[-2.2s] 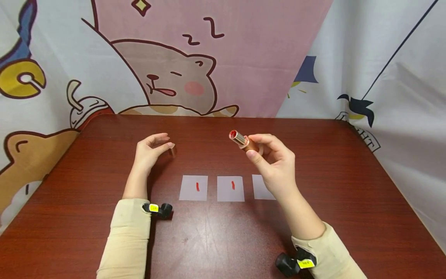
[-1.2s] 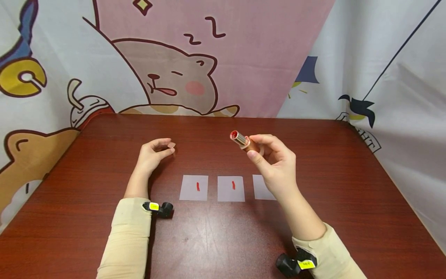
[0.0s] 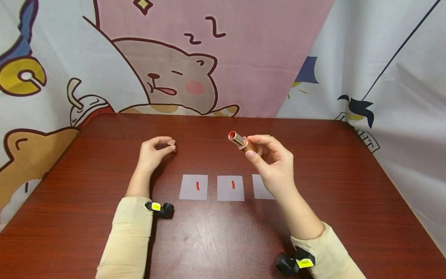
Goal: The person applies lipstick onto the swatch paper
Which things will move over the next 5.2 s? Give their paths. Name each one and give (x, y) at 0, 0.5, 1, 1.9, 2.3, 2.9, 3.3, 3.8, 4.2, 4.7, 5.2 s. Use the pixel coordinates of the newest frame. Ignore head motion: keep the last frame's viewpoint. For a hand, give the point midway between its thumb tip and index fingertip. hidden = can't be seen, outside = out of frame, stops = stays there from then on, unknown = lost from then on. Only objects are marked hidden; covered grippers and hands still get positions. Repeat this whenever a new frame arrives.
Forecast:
rose-gold lipstick cap: (173, 146) (178, 144) (182, 134) (188, 123) (191, 121) (197, 124) (203, 127) (209, 130) (214, 133) (218, 135) (221, 136)
left hand: (177, 143) (182, 140) (186, 132) (191, 122) (193, 121) (197, 123) (202, 125) (209, 129) (215, 132) (219, 133) (221, 134)

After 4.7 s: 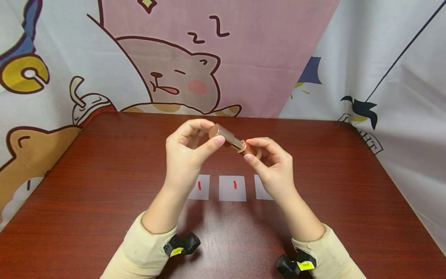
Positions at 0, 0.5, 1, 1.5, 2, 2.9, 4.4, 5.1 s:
rose-gold lipstick tube: (245, 146) (246, 148) (248, 148) (248, 149) (252, 150) (263, 149) (283, 158) (283, 162)
rose-gold lipstick cap: (222, 135) (225, 136) (229, 138) (231, 139) (236, 142) (248, 142) (286, 148) (286, 153)
left hand: (223, 133) (225, 134) (229, 135) (232, 137) (238, 140) (249, 140) (291, 144) (292, 151)
right hand: (252, 149) (251, 149) (251, 149) (252, 149) (253, 149) (264, 148) (289, 157) (289, 162)

